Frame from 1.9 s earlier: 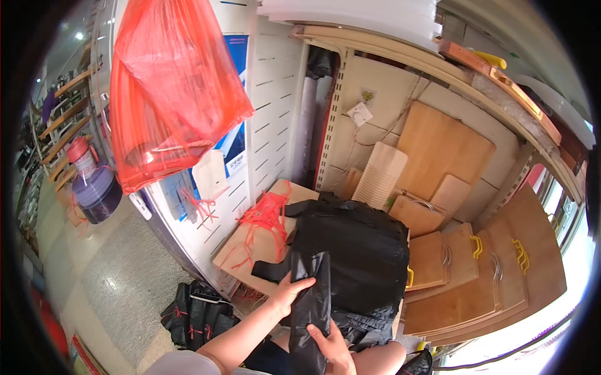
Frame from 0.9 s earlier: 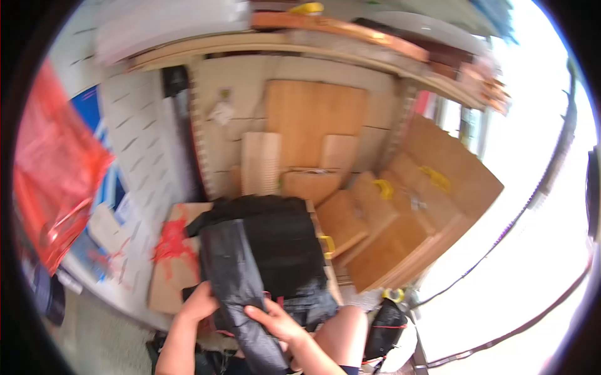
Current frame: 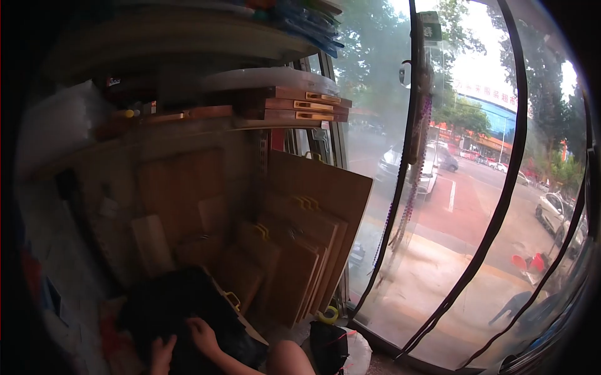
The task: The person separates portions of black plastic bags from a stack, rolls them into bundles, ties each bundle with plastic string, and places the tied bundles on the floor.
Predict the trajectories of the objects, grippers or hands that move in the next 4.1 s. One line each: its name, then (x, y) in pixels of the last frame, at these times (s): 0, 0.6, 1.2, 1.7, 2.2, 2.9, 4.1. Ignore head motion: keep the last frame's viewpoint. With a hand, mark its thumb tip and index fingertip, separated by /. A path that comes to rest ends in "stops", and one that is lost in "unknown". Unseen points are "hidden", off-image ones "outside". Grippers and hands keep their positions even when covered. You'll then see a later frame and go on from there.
black plastic bag bundle: (186, 351) (172, 352) (180, 357) (174, 357) (176, 368) (180, 366) (186, 368)
red plastic string: (189, 335) (173, 322) (171, 322) (169, 323) (175, 357) (165, 349) (164, 352)
left hand: (174, 337)/(160, 336) (163, 344)/(159, 345) (179, 333)/(178, 325) (169, 345)/(172, 342) (156, 349)/(158, 351) (161, 355)/(160, 355) (173, 356)/(170, 352)
right hand: (191, 323)/(188, 319) (178, 335)/(177, 328) (176, 337)/(172, 337) (172, 345)/(167, 340) (192, 348)/(190, 347) (172, 339)/(173, 344) (175, 355)/(173, 353)

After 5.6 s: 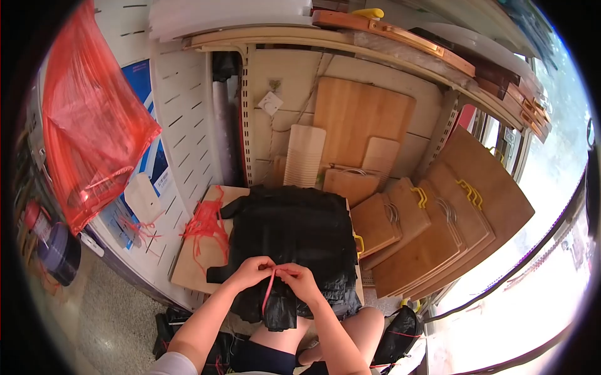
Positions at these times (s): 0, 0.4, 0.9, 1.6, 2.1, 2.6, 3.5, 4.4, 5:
black plastic bag bundle: (279, 296) (275, 297) (277, 295) (265, 303) (193, 318) (163, 330) hidden hidden hidden
red plastic string: (273, 272) (280, 268) (276, 269) (267, 284) (171, 330) hidden hidden hidden hidden
black plastic bag bundle: hidden hidden hidden hidden hidden hidden (290, 245) (297, 233) (303, 235)
left hand: (274, 270)/(274, 269) (275, 271)/(275, 271) (274, 268)/(276, 266) (263, 303)/(259, 290) (164, 344)/(166, 320) (184, 335)/(180, 325) (251, 258)/(255, 249) (254, 232)/(252, 226) (255, 245)/(258, 236)
right hand: (279, 272)/(276, 268) (281, 268)/(284, 266) (282, 268)/(285, 272) (284, 287)/(288, 286) (240, 301)/(235, 303) (252, 321)/(249, 318) (271, 321)/(267, 317) (279, 282)/(279, 270) (264, 277)/(267, 262)

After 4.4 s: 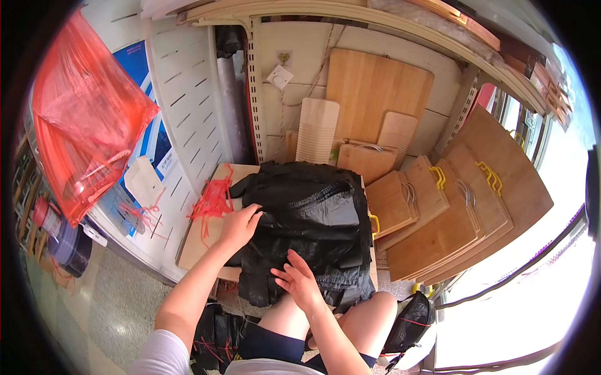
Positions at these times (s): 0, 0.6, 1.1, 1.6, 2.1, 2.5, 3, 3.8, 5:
black plastic bag bundle: (308, 214) (315, 216) (316, 239) (316, 228) (316, 221) (326, 247) (332, 240) (319, 238) (355, 333)
left hand: (261, 213)/(259, 206) (262, 227)/(266, 218) (263, 258)/(274, 243) (269, 236)/(269, 225) (280, 210)/(276, 204) (287, 270)/(296, 247) (290, 270)/(306, 253) (301, 279)/(325, 274) (293, 313)/(308, 304)
right hand: (288, 266)/(289, 253) (272, 261)/(276, 245) (270, 276)/(266, 265) (301, 266)/(305, 257) (298, 245)/(294, 251) (303, 260)/(297, 267) (303, 266)/(294, 273) (330, 262)/(320, 265) (426, 363)/(406, 343)

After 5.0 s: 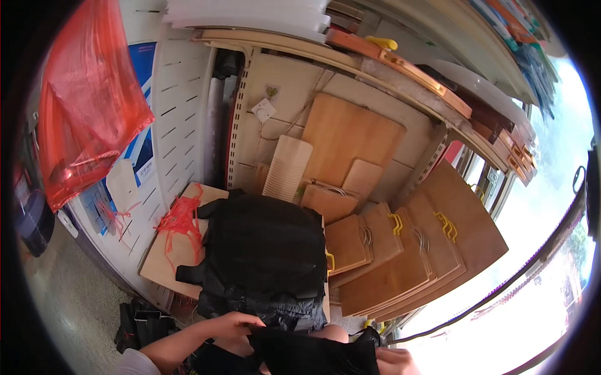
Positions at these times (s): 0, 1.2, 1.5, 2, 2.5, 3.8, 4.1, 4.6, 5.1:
black plastic bag bundle: (310, 354) (269, 267) (271, 266) (273, 268) (273, 268) (264, 264) (258, 262) (258, 257) (257, 253)
left hand: (251, 334)/(266, 327) (216, 286)/(218, 282) (219, 283)/(221, 274) (217, 280)/(219, 271) (212, 286)/(215, 281) (227, 280)/(237, 284) (216, 299)/(219, 294) (211, 306)/(220, 294) (215, 291)/(219, 282)
right hand: outside/(359, 358) (315, 317)/(314, 317) (304, 317)/(300, 315) (324, 319)/(305, 318) (301, 326)/(307, 322) (308, 325)/(308, 321) (298, 315)/(306, 308) (301, 306)/(292, 300) (295, 308)/(289, 294)

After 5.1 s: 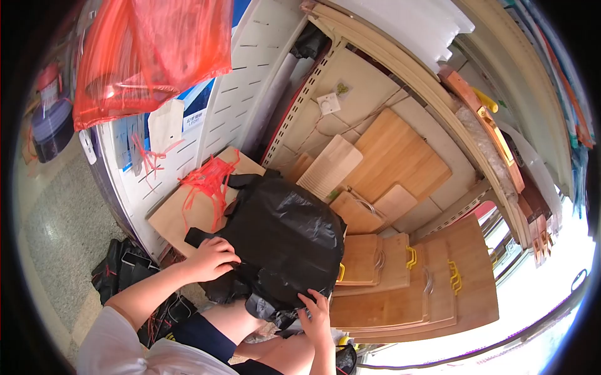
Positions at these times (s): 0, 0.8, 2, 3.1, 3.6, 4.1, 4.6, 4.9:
black plastic bag bundle: (286, 246) (286, 243) (297, 274) (292, 281) (292, 275) (286, 272) (278, 272) (273, 274)
left hand: (230, 269)/(237, 262) (240, 242)/(237, 231) (264, 277)/(268, 270) (283, 315)/(302, 303) (301, 295)/(310, 275) (308, 262)/(310, 251) (285, 267)/(292, 248) (284, 267)/(289, 245)
right hand: (302, 309)/(302, 295) (310, 295)/(312, 278) (329, 302)/(331, 296) (330, 314)/(327, 304) (321, 303)/(320, 301) (307, 306)/(314, 298) (264, 314)/(281, 295) (290, 306)/(287, 305)

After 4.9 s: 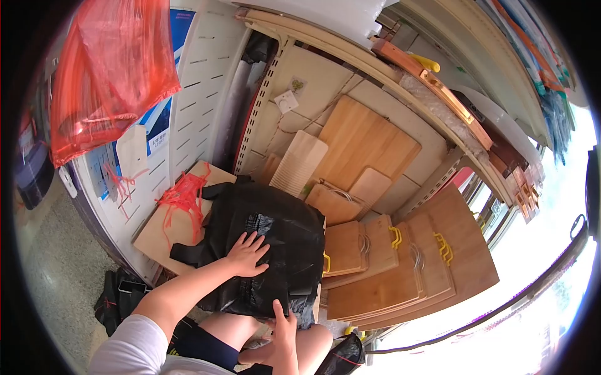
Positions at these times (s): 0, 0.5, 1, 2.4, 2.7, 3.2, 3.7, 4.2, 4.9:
black plastic bag bundle: (255, 275) (252, 276) (240, 278) (224, 310) (222, 311) (255, 308) (273, 293) (263, 285) (254, 273)
red plastic string: hidden hidden hidden hidden hidden (189, 207) (260, 213) (287, 287) (292, 263)
left hand: (265, 266)/(267, 244) (261, 254)/(259, 233) (221, 269)/(216, 266) (224, 290)/(229, 284) (205, 261)/(209, 259) (183, 213)/(186, 210) (242, 209)/(239, 209) (240, 266)/(253, 272) (249, 261)/(243, 254)
right hand: (276, 302)/(275, 303) (263, 310)/(265, 303) (247, 312)/(238, 294) (229, 328)/(226, 318) (229, 328)/(227, 321) (257, 326)/(255, 317) (267, 319)/(260, 312) (266, 288)/(260, 280) (294, 264)/(300, 256)

